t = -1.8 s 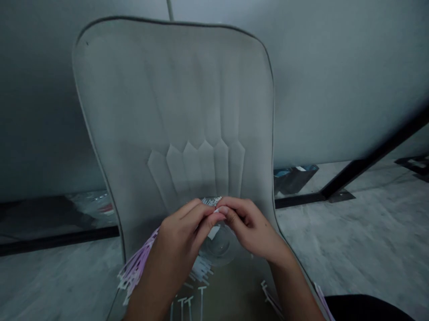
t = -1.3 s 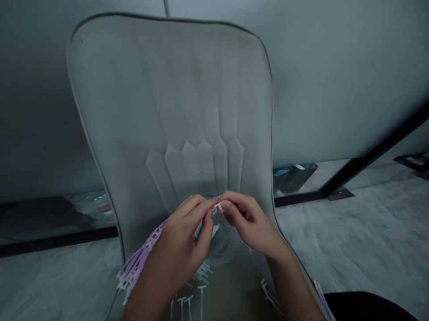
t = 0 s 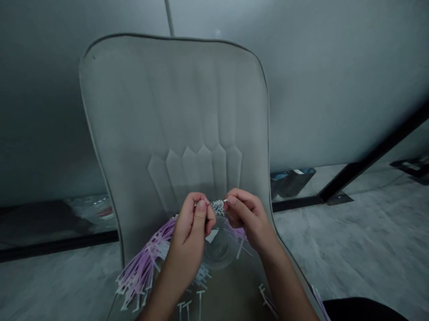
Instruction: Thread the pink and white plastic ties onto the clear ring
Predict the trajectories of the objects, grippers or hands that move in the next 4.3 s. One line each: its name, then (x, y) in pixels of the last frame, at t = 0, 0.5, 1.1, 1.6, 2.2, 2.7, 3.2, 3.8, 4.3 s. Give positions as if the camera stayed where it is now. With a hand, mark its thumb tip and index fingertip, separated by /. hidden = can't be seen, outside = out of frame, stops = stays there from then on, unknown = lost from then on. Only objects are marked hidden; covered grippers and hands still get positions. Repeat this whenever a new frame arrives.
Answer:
white plastic tie: (227, 203) (225, 204) (223, 208) (222, 209) (223, 209) (223, 210) stops
left hand: (206, 199)/(211, 210) (220, 207)/(223, 219) (217, 206)/(219, 227) (218, 207)/(220, 226) (218, 208)/(221, 224) (218, 207)/(221, 224) (218, 207)/(219, 226) (219, 209)/(221, 227) (217, 215)/(219, 228)
right hand: (227, 195)/(227, 211) (225, 198)/(226, 213) (223, 202)/(223, 219) (223, 204)/(223, 220) (223, 204)/(226, 220) (224, 205)/(226, 221) (228, 205)/(227, 221) (225, 208)/(226, 225) (222, 212)/(224, 228)

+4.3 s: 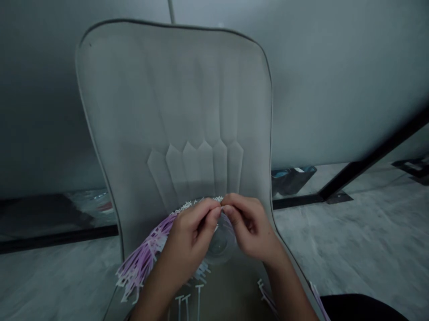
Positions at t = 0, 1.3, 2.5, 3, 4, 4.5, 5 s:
white plastic tie: (223, 209) (214, 220) (215, 210) (213, 213) (229, 202) (226, 200) (224, 201)
right hand: (222, 208)/(224, 224) (212, 218)/(223, 231) (212, 209)/(212, 215) (212, 210)/(212, 220) (221, 199)/(224, 207) (221, 193)/(221, 204) (223, 192)/(224, 203)

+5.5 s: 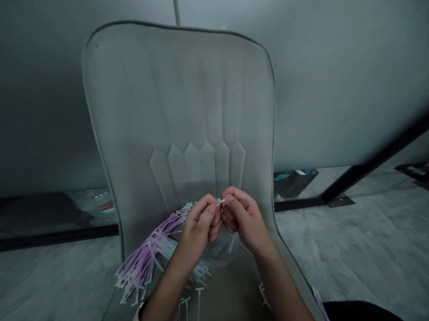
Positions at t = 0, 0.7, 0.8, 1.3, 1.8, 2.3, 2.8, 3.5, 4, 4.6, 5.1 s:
left hand: (218, 202)/(214, 219) (216, 201)/(214, 220) (216, 201)/(214, 220) (216, 201)/(214, 221) (218, 202)/(215, 221) (217, 204)/(216, 222) (219, 204)/(218, 223) (217, 206)/(214, 223) (215, 210)/(219, 214) (212, 205)/(217, 216) (208, 196)/(206, 213)
right hand: (224, 195)/(226, 205) (224, 197)/(224, 208) (224, 197)/(224, 208) (224, 197)/(224, 208) (224, 199)/(223, 208) (223, 200)/(221, 209) (223, 200)/(220, 209) (220, 206)/(217, 216) (220, 205)/(217, 214) (225, 197)/(223, 206) (222, 192)/(224, 208)

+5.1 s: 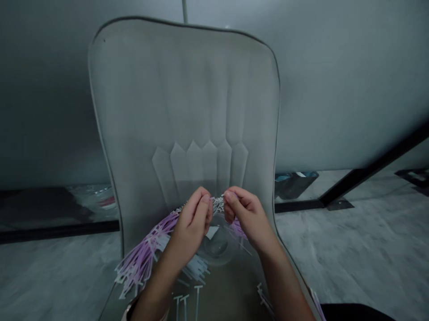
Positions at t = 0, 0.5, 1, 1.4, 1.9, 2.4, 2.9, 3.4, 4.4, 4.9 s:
white plastic tie: (225, 198) (218, 201) (218, 200) (217, 201) (218, 201) (218, 202) (217, 201) (216, 202) (221, 199) (220, 201)
left hand: (211, 194)/(207, 211) (216, 194)/(208, 213) (214, 193)/(210, 213) (213, 193)/(210, 214) (214, 193)/(212, 214) (214, 194)/(212, 215) (213, 195)/(211, 215) (214, 194)/(211, 215) (217, 200)/(222, 214) (218, 202)/(219, 220)
right hand: (224, 191)/(226, 206) (218, 193)/(222, 210) (219, 192)/(223, 210) (219, 193)/(223, 212) (220, 193)/(220, 212) (219, 194)/(219, 212) (218, 195)/(218, 213) (218, 196)/(216, 213) (222, 195)/(222, 214) (222, 195)/(224, 215)

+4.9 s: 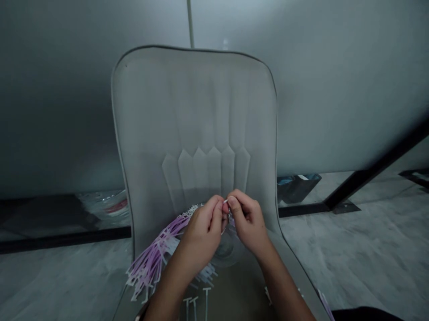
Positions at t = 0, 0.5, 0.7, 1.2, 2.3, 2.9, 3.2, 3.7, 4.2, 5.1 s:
left hand: (225, 202)/(226, 219) (224, 202)/(223, 220) (223, 202)/(221, 220) (225, 203)/(223, 216) (223, 200)/(220, 216) (223, 208)/(216, 225) (225, 207)/(216, 223) (224, 201)/(218, 218) (223, 202)/(216, 219) (222, 200)/(220, 219)
right hand: (228, 196)/(230, 215) (228, 197)/(231, 213) (231, 193)/(233, 210) (233, 190)/(235, 209) (233, 191)/(237, 208) (228, 194)/(231, 210) (230, 194)/(234, 211) (230, 194)/(235, 211) (227, 194)/(231, 212) (228, 194)/(231, 212)

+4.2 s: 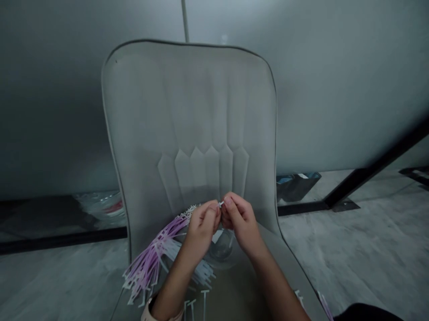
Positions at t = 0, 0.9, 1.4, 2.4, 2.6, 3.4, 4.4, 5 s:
white plastic tie: (222, 203) (223, 204) (224, 204) (223, 205) (223, 206) (228, 207) (228, 215) (225, 217)
left hand: (220, 204)/(213, 222) (219, 202)/(217, 221) (220, 202)/(218, 221) (221, 204)/(220, 221) (223, 206)/(223, 223) (222, 210)/(224, 223) (227, 219)/(230, 225) (227, 221)/(224, 231)
right hand: (224, 196)/(228, 215) (226, 196)/(229, 215) (225, 197)/(228, 215) (224, 199)/(225, 215) (225, 200)/(224, 215) (229, 202)/(230, 220) (231, 210)/(232, 227) (224, 212)/(235, 228)

